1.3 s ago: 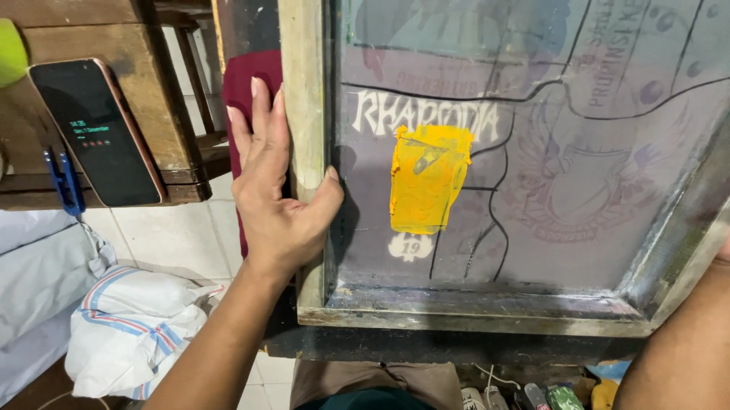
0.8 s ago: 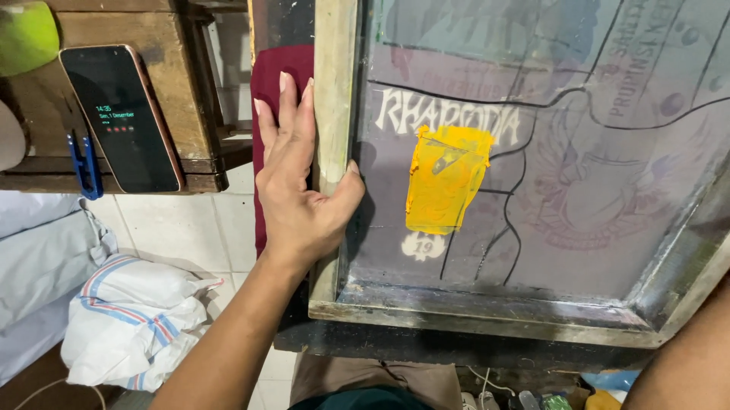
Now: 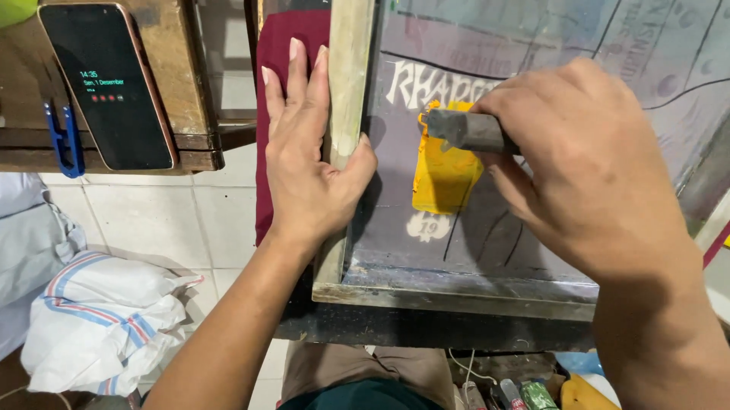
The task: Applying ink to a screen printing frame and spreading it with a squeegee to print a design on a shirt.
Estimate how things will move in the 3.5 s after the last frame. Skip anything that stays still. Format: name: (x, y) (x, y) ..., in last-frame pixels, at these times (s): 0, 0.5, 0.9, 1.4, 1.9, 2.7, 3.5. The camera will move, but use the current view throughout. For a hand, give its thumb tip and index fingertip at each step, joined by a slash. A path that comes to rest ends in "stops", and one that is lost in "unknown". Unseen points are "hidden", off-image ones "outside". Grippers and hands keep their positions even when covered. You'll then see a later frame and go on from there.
small gray squeegee: (473, 130) (471, 127) (461, 144) (455, 164) (456, 167) (474, 136) (472, 189)
right hand: (490, 146)/(484, 112) (490, 140)/(487, 112) (462, 145)/(471, 134) (470, 149)/(469, 154) (487, 150)/(469, 155) (498, 121)/(496, 120) (483, 197)/(489, 181)

